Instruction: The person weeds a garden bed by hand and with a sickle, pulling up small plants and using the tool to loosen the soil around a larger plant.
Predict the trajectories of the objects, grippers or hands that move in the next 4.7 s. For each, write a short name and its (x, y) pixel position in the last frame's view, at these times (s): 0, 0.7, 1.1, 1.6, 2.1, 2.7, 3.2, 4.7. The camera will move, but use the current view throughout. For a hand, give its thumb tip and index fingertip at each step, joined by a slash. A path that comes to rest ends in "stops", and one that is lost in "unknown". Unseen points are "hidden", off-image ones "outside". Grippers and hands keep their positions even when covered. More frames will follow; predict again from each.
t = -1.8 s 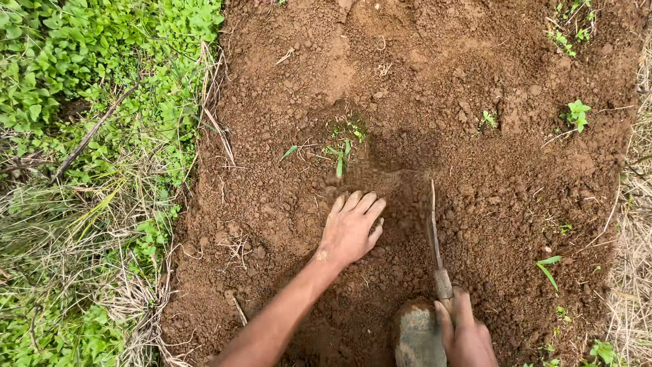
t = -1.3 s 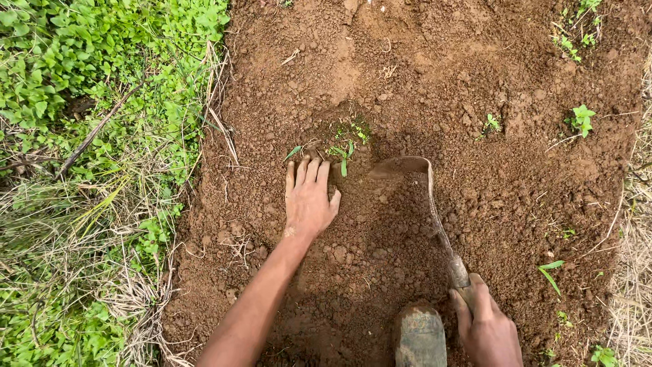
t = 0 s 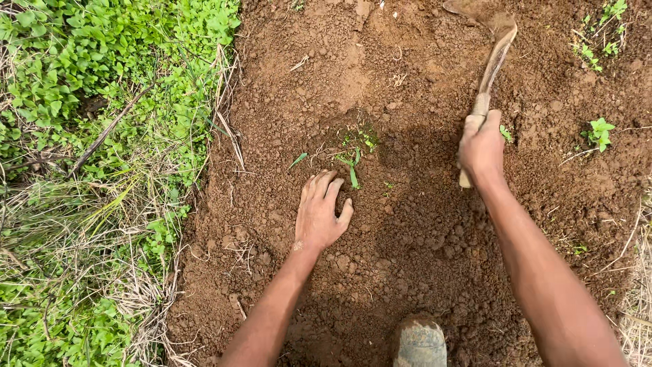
sickle with wooden handle: (493, 69) (447, 148) (427, 149) (423, 168) (453, 152) (468, 171) (429, 188) (499, 241)
left hand: (348, 202)/(343, 183) (350, 200)/(343, 181) (328, 148)/(342, 135) (344, 163)/(362, 156) (338, 143)/(355, 124) (333, 167)/(354, 149) (339, 184)/(339, 168) (412, 264)/(411, 233)
right hand: (473, 131)/(475, 123) (444, 205)/(443, 199) (427, 206)/(425, 200) (430, 230)/(430, 222) (458, 222)/(465, 208) (471, 250)/(485, 228) (452, 255)/(460, 232) (488, 310)/(491, 297)

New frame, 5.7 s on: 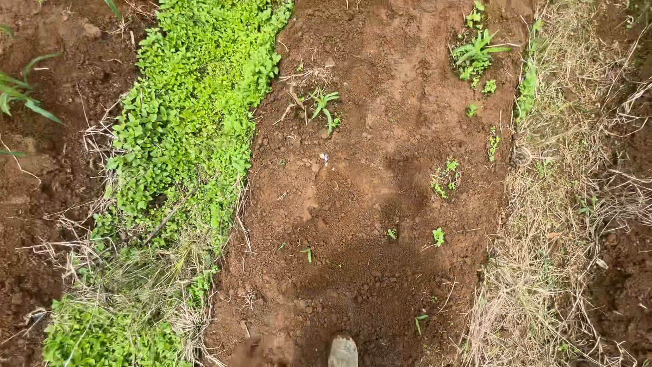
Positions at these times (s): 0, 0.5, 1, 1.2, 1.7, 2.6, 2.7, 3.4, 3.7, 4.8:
sickle with wooden handle: hidden hidden (485, 262) (482, 153) (431, 74) (433, 107) stops
pale dry husk strip: (284, 113) (284, 113) (284, 113) (284, 113) (284, 113) (284, 113) (284, 113) (284, 113) (311, 126) hidden

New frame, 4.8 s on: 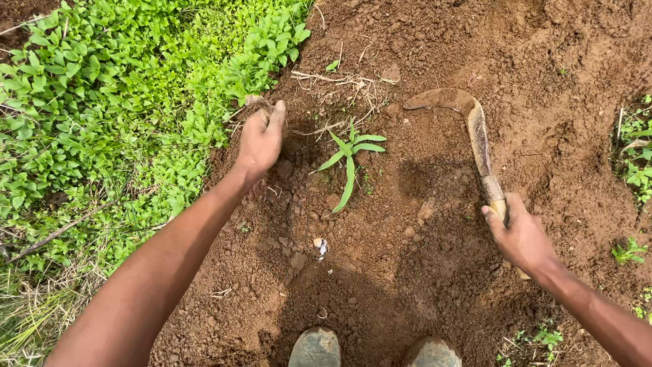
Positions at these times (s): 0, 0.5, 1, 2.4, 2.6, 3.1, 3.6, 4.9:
sickle with wooden handle: (482, 155) (491, 156) (480, 154) (494, 156) (510, 124) (468, 144) (538, 167) (579, 123)
curved dry stalk piece: (261, 110) (97, 101) (109, 103) stops
left hand: (281, 107)/(279, 133) (217, 107)/(179, 61) (396, 198)/(395, 169) (259, 141)/(245, 132) (209, 130)/(179, 122) (390, 251)/(386, 242) (401, 213)/(391, 204) (275, 101)/(251, 76)
right hand: (488, 214)/(495, 211) (498, 217)/(504, 207) (501, 224)/(504, 202) (505, 219)/(506, 213) (511, 180)/(508, 177) (474, 199)/(469, 193) (537, 226)/(540, 223) (561, 178)/(561, 175)

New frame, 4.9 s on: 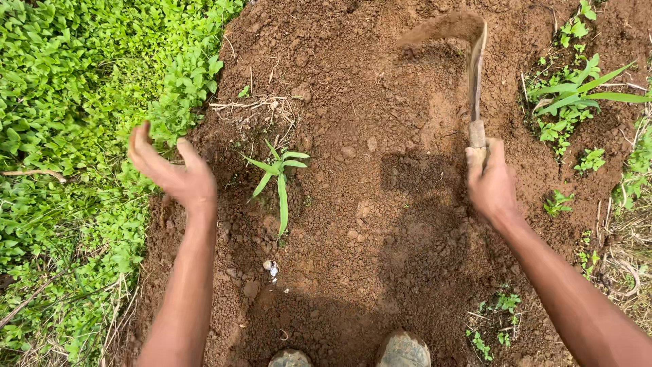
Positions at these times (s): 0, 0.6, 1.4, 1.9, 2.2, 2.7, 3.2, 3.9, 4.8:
sickle with wooden handle: (475, 100) (437, 189) (436, 221) (498, 168) (420, 198) (392, 208) (385, 195) (356, 136) (351, 141)
left hand: (178, 142)/(143, 124) (330, 163)/(322, 142) (328, 154)/(324, 134) (402, 192)/(387, 161) (363, 208)/(354, 191) (280, 190)/(258, 180) (262, 183)/(248, 163) (263, 179)/(261, 181) (266, 145)/(265, 130)
right hand: (473, 154)/(473, 150) (454, 260)/(459, 247) (442, 289)/(446, 272) (493, 230)/(497, 228) (424, 250)/(422, 244) (418, 274)/(420, 260) (405, 254)/(405, 239) (368, 183)/(370, 180) (373, 195)/(378, 188)

